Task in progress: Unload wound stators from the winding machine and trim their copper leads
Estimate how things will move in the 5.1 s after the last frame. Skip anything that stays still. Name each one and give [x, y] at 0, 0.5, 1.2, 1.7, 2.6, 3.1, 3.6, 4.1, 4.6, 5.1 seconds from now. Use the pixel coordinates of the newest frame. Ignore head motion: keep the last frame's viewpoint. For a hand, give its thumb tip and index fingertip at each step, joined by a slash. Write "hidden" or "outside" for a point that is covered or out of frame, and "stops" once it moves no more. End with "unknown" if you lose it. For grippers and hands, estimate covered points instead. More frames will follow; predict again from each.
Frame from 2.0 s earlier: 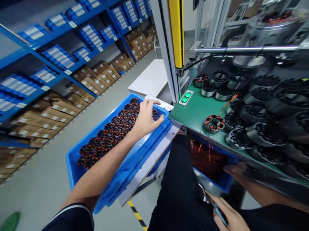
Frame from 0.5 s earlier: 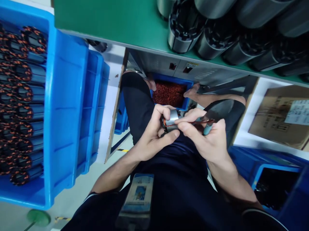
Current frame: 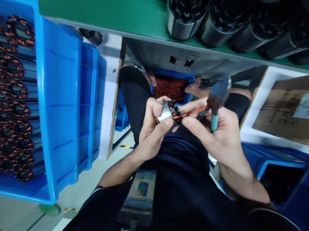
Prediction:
copper-wound stator: [167, 113] [165, 113] [162, 114] [165, 106] [168, 99] [180, 116] [176, 116] [167, 113] [172, 117] [171, 114]
cutting pliers with light blue handles: [216, 106] [191, 133] [189, 133] [180, 113] [180, 92] [205, 123] [234, 110] [220, 105] [200, 133] [196, 126]
right hand: [184, 119]/[184, 113] [186, 138]/[176, 126] [185, 137]/[174, 129] [174, 114]/[175, 120] [173, 97]/[174, 103] [185, 134]/[185, 125] [203, 112]/[195, 116] [201, 116]/[201, 101] [194, 133]/[184, 114] [188, 129]/[182, 114]

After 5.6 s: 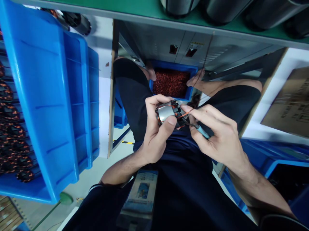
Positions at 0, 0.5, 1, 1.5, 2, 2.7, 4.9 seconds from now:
copper-wound stator: [168, 114] [169, 107] [166, 111] [169, 115] [170, 117] [159, 115] outside
cutting pliers with light blue handles: [197, 127] [189, 114] [195, 118] [197, 122] [192, 124] [190, 126] hidden
left hand: [176, 119]/[170, 104] [175, 103]/[167, 99] [172, 114]/[167, 103] [181, 129]/[173, 109] [170, 107]/[167, 108] [173, 121]/[166, 111] [1, 64]/[19, 63]
right hand: [192, 127]/[181, 106] [185, 115]/[175, 105] [192, 118]/[180, 96] [192, 122]/[179, 104] [187, 121]/[176, 103] [169, 142]/[182, 138] unknown

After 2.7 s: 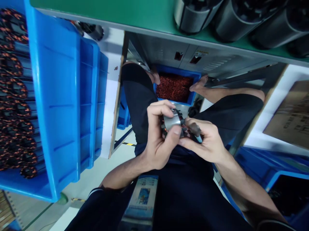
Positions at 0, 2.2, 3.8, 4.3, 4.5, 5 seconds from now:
copper-wound stator: [173, 123] [6, 63] hidden outside stops
left hand: [180, 127]/[175, 117] [26, 66]/[40, 65] outside outside outside outside

